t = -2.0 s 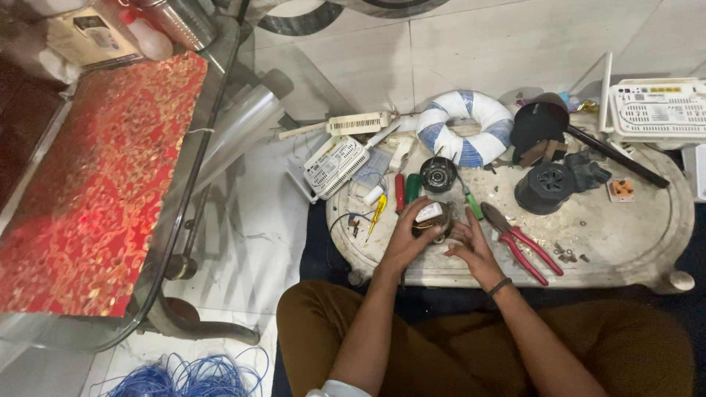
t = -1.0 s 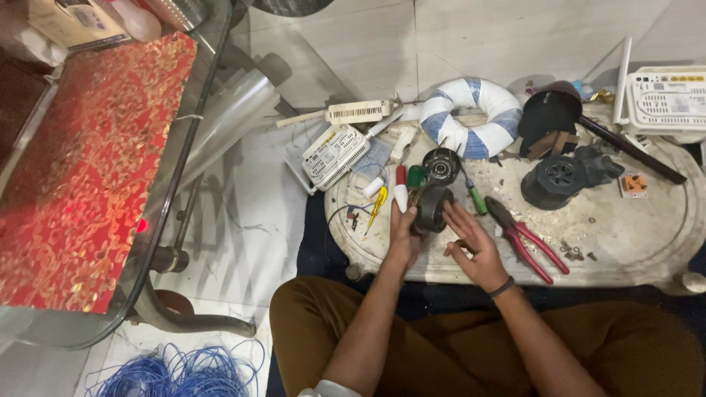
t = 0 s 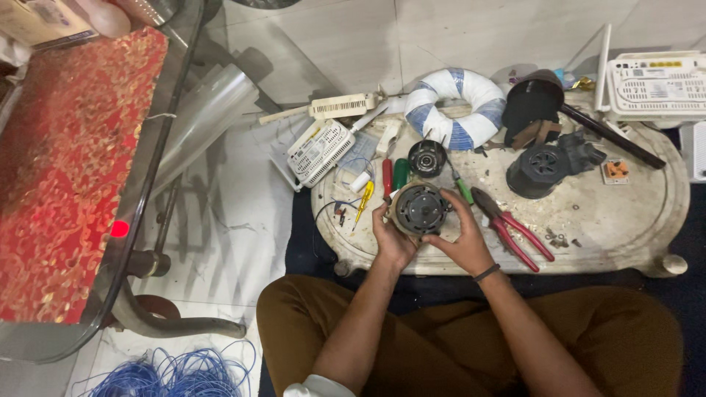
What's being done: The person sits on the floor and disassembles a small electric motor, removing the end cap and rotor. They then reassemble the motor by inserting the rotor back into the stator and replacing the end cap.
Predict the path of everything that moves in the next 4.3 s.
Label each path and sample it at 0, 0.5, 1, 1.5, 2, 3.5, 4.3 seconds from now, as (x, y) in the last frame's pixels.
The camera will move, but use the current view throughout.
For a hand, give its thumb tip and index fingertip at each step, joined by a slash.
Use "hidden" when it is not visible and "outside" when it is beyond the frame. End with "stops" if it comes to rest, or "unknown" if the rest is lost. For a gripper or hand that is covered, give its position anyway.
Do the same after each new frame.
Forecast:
dark round motor rotor cap: (421, 210) (430, 213) (431, 212) (434, 210) (461, 197) (467, 203) (455, 208)
brass-coloured motor stator base: (415, 213) (427, 217) (429, 219) (430, 220) (446, 203) (457, 210) (446, 216)
left hand: (383, 203)/(414, 191) (393, 199)/(431, 201) (396, 202)/(433, 209) (391, 202)/(435, 214) (412, 198)/(433, 198) (409, 219)/(408, 204) (406, 224)/(401, 200)
right hand: (424, 240)/(443, 193) (428, 241)/(446, 191) (427, 240)/(444, 192) (429, 234)/(447, 191) (455, 220)/(470, 186) (462, 214)/(476, 192) (446, 221)/(472, 193)

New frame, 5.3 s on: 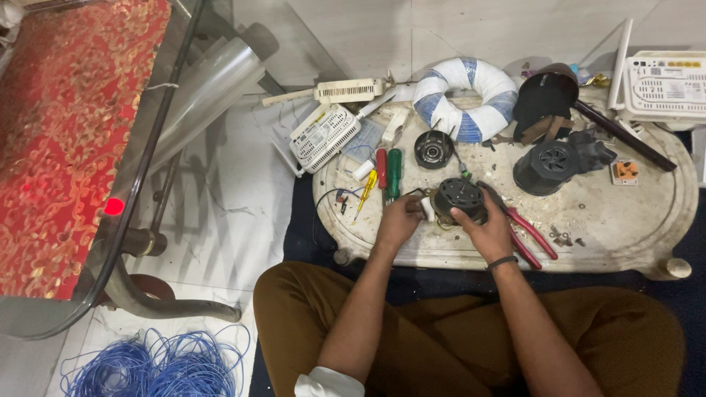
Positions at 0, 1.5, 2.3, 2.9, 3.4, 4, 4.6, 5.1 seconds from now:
dark round motor rotor cap: (460, 200) (459, 199) (455, 199) (447, 203) (446, 202) (446, 200) (448, 193) (408, 171)
left hand: (421, 213)/(422, 197) (428, 218)/(421, 198) (424, 204)/(415, 183) (451, 231)/(434, 183) (449, 229)/(427, 180) (449, 226)/(426, 176) (452, 219)/(425, 171) (399, 174)/(396, 166)
right hand: (453, 212)/(472, 190) (448, 212)/(473, 187) (445, 215)/(473, 185) (447, 232)/(465, 188) (465, 221)/(466, 188) (444, 222)/(464, 183) (449, 217)/(470, 176) (466, 202)/(470, 181)

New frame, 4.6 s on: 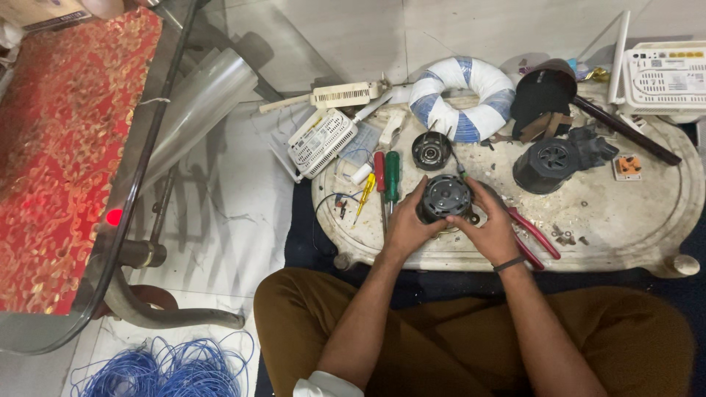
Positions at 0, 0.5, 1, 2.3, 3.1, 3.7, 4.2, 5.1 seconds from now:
dark round motor rotor cap: (447, 196) (406, 175) (407, 184) (418, 184) stops
left hand: (451, 223)/(423, 174) (396, 178)/(394, 169) (386, 176)/(405, 195) (449, 208)/(448, 193) (449, 205)/(447, 197) (449, 211)/(446, 198) stops
right hand: (448, 220)/(468, 178) (466, 204)/(469, 182) (461, 216)/(464, 190) (468, 207)/(472, 197) (451, 206)/(450, 190) (454, 207)/(450, 196) (444, 214)/(450, 200) (447, 211)/(455, 204)

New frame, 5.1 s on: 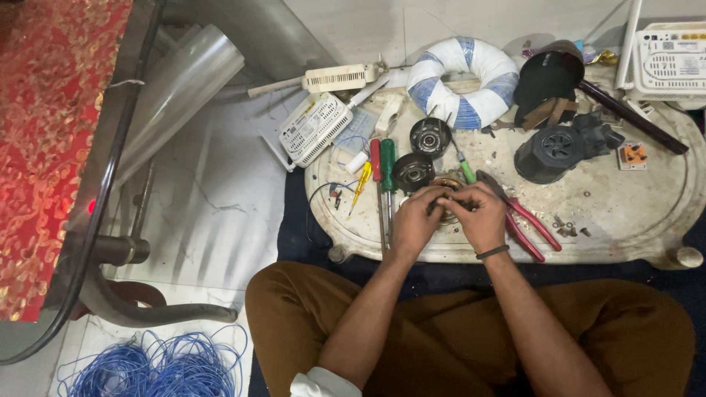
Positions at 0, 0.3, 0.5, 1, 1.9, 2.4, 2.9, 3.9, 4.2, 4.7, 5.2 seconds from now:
right hand: (442, 202)/(451, 195) (445, 199)/(439, 186) (443, 201)/(440, 182) (440, 202)/(441, 188) (441, 202)/(442, 187) (441, 201)/(442, 187) (441, 202)/(443, 188) (447, 199)/(447, 187) stops

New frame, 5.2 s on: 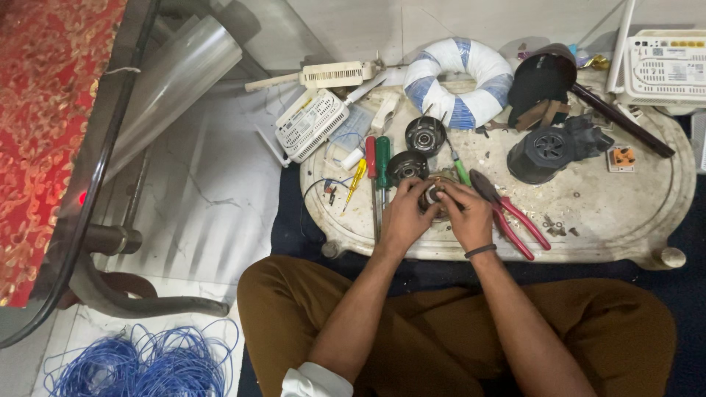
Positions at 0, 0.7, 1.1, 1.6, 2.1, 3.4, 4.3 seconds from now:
left hand: (440, 206)/(431, 182) (434, 197)/(434, 189) (432, 196)/(434, 187) (434, 195)/(435, 188) (435, 194)/(435, 186) (436, 196)/(431, 189) (433, 191)/(422, 180)
right hand: (441, 195)/(441, 180) (440, 195)/(439, 182) (442, 191)/(446, 172) (438, 198)/(438, 180) (446, 193)/(447, 179) (449, 194)/(460, 174) (450, 194)/(458, 176)

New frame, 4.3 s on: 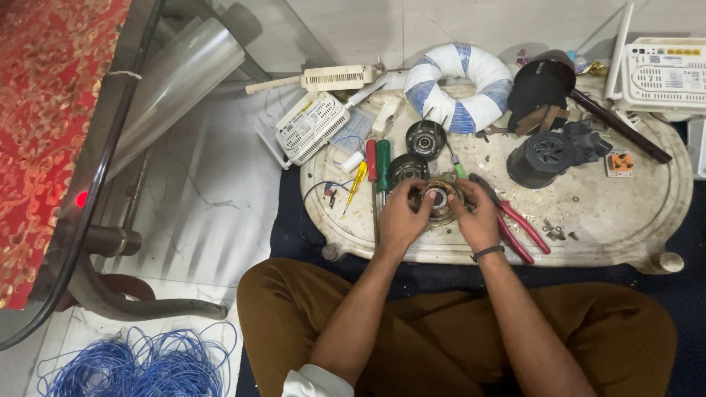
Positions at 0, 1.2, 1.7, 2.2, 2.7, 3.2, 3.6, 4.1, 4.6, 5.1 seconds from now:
dark round motor rotor cap: (408, 172) (421, 172) (444, 189) (439, 191) (436, 191) (433, 194) (406, 184) (411, 189) (434, 194) (437, 195)
left hand: (434, 194)/(423, 183) (391, 179)/(404, 168) (398, 185)/(405, 174) (419, 208)/(419, 191) (407, 185)/(414, 176) (415, 184)/(421, 173) (395, 187)/(412, 184) (400, 194)/(413, 193) (409, 182)/(417, 177) (417, 183)/(419, 173)
right hand: (450, 198)/(458, 180) (448, 207)/(477, 158) (427, 216)/(464, 166) (422, 220)/(453, 167) (422, 221)/(451, 169) (424, 224)/(457, 166) (436, 207)/(438, 194) (436, 205)/(439, 194) (442, 208)/(441, 193) (448, 209)/(444, 198)

